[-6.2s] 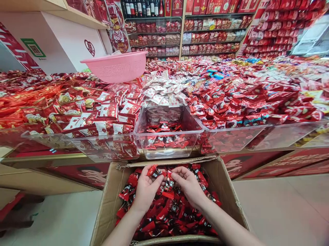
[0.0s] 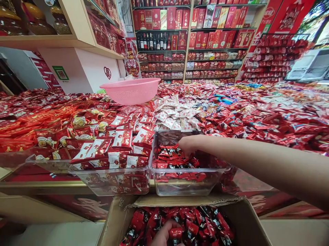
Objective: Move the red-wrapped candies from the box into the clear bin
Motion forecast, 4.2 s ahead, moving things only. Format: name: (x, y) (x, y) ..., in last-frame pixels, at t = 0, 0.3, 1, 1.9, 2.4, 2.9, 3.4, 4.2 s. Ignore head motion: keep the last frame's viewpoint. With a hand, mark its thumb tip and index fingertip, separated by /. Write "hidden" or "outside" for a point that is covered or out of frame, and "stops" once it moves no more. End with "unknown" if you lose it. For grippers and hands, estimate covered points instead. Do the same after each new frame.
red and black wrapped candy: hidden (178, 234) (196, 227) hidden hidden hidden hidden hidden

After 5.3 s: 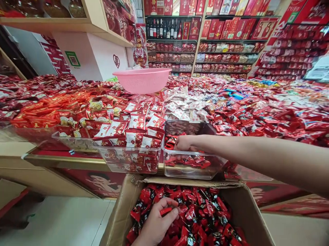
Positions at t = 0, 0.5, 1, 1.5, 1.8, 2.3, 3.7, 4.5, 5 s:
red and black wrapped candy: (167, 211) (173, 204) (212, 206) (219, 208) (207, 198) (205, 192) hidden hidden hidden
right hand: (172, 157)/(175, 159) (178, 156)/(176, 153) (217, 213)/(215, 215) (224, 217)/(220, 214) (215, 206)/(213, 201) (215, 219)/(209, 209) (193, 162)/(191, 156) outside/(199, 245) (196, 215)/(192, 203)

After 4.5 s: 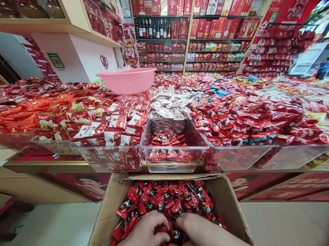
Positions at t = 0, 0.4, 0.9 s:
left hand: (169, 238)/(170, 231) (170, 195)/(166, 184) (170, 203)/(167, 193)
right hand: outside/(180, 236) (176, 207)/(174, 197) (179, 202)/(180, 202)

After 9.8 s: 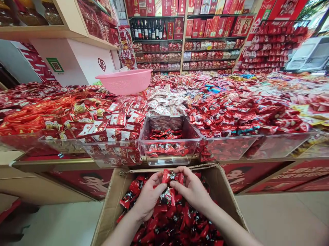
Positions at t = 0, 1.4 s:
left hand: (167, 184)/(168, 173) (163, 182)/(166, 184)
right hand: (174, 183)/(174, 174) (169, 123)/(169, 124)

